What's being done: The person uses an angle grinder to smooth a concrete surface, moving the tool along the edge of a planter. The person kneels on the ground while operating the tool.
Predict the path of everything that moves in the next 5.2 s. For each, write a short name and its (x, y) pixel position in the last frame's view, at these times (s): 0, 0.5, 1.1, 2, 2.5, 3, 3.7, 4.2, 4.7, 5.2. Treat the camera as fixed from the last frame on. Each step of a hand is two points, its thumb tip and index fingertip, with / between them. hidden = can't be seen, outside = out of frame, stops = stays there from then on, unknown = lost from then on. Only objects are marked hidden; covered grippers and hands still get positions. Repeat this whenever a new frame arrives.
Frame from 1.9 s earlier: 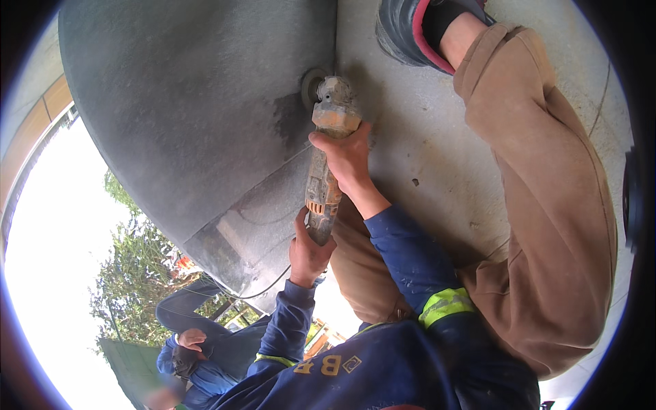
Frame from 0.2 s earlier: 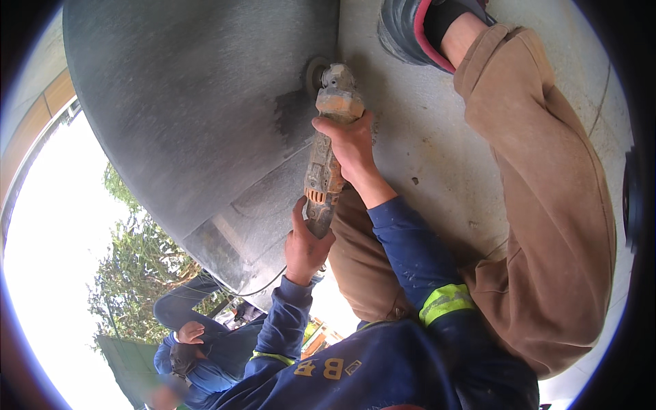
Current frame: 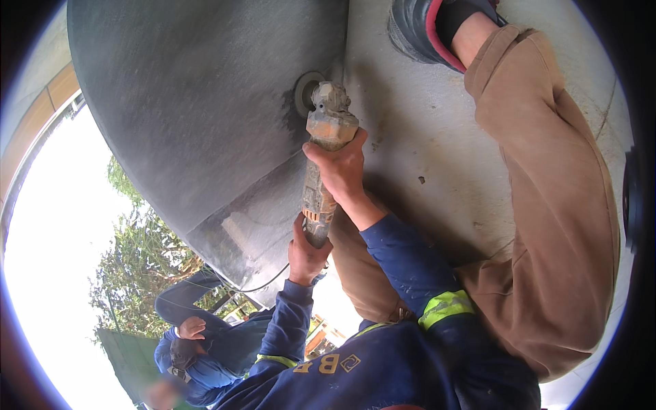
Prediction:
orange and gray angle grinder: (325, 156) (331, 153) (349, 147) (327, 156) (318, 155) (323, 159) (333, 145) (332, 145) (334, 146) (339, 140)
left hand: (327, 239)/(301, 210) (331, 236)/(306, 207) (348, 231)/(320, 202) (330, 238)/(302, 213) (327, 239)/(298, 215) (328, 241)/(301, 217) (330, 228)/(304, 201) (330, 229)/(302, 201) (328, 229)/(302, 201) (332, 224)/(306, 195)
right hand: (310, 142)/(343, 129) (315, 141)/(348, 128) (334, 127)/(368, 111) (311, 150)/(349, 126) (300, 151)/(340, 126) (306, 153)/(345, 128) (320, 128)/(354, 114) (317, 130)/(353, 115) (320, 129)/(353, 116) (326, 122)/(357, 110)

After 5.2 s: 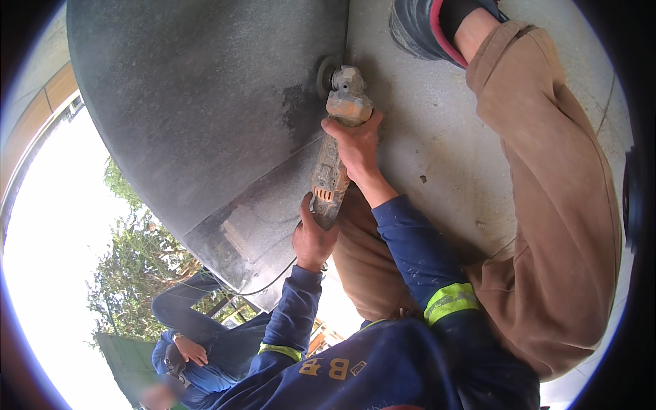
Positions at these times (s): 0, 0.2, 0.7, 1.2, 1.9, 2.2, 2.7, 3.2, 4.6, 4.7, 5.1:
orange and gray angle grinder: (338, 141) (332, 157) (337, 150) (333, 145) (337, 151) (337, 149) (329, 152) (332, 149) (315, 171) (310, 179) (308, 177)
left hand: (332, 225)/(305, 197) (333, 236)/(304, 208) (335, 230)/(308, 202) (336, 227)/(307, 200) (336, 231)/(309, 202) (334, 231)/(306, 203) (328, 233)/(302, 207) (328, 230)/(301, 203) (323, 245)/(298, 221) (320, 248)/(295, 225) (321, 248)/(296, 227)
right hand: (325, 123)/(356, 111) (321, 139)/(352, 124) (326, 129)/(357, 117) (322, 127)/(354, 114) (327, 131)/(359, 118) (323, 127)/(357, 115) (314, 137)/(352, 121) (320, 132)/(355, 117) (299, 167)/(339, 140) (289, 177)/(331, 145) (289, 176)/(331, 145)

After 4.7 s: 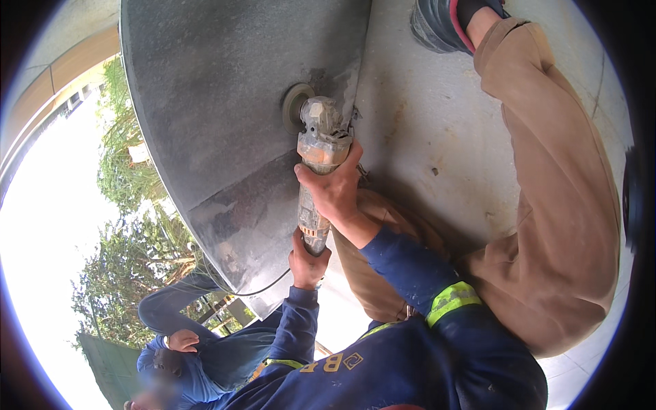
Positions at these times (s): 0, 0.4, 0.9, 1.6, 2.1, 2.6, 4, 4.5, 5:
orange and gray angle grinder: (320, 170) (319, 168) (321, 157) (321, 167) (320, 167) (329, 152) (330, 149) (339, 144) (343, 150)
left hand: (325, 245)/(300, 221) (327, 245)/(301, 223) (330, 240)/(300, 216) (333, 241)/(304, 220) (333, 238)/(306, 218) (336, 231)/(308, 211) (332, 225)/(310, 200) (333, 231)/(313, 201) (334, 232)/(313, 201)
right hand: (303, 162)/(344, 134) (302, 161)/(345, 134) (305, 150)/(347, 123) (306, 156)/(347, 128) (304, 159)/(344, 130) (313, 143)/(355, 119) (313, 136)/(363, 117) (324, 127)/(360, 105) (328, 130)/(366, 111)

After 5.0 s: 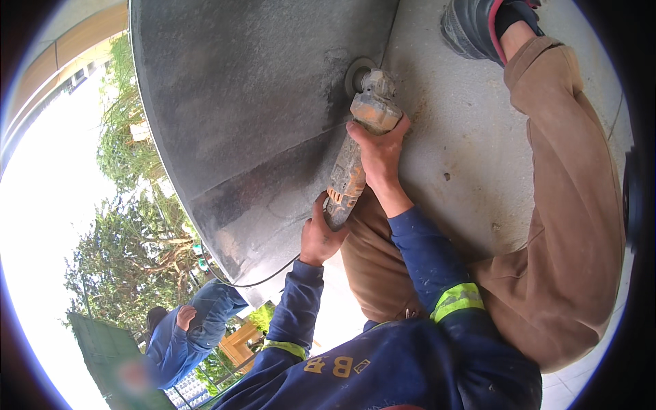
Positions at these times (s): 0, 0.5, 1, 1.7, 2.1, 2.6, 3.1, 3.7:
orange and gray angle grinder: (360, 146) (359, 147) (345, 146) (363, 167) (405, 240) (561, 283) (599, 230) (591, 234)
left hand: (340, 227)/(322, 195) (343, 227)/(322, 193) (338, 226)/(316, 192) (366, 251)/(342, 222) (384, 300)/(346, 246) (266, 295)/(234, 260) (189, 162)/(199, 159) (195, 160)/(200, 161)
right hand: (348, 124)/(387, 108) (348, 126)/(387, 110) (338, 130)/(382, 110) (346, 152)/(392, 117) (405, 236)/(459, 164) unknown

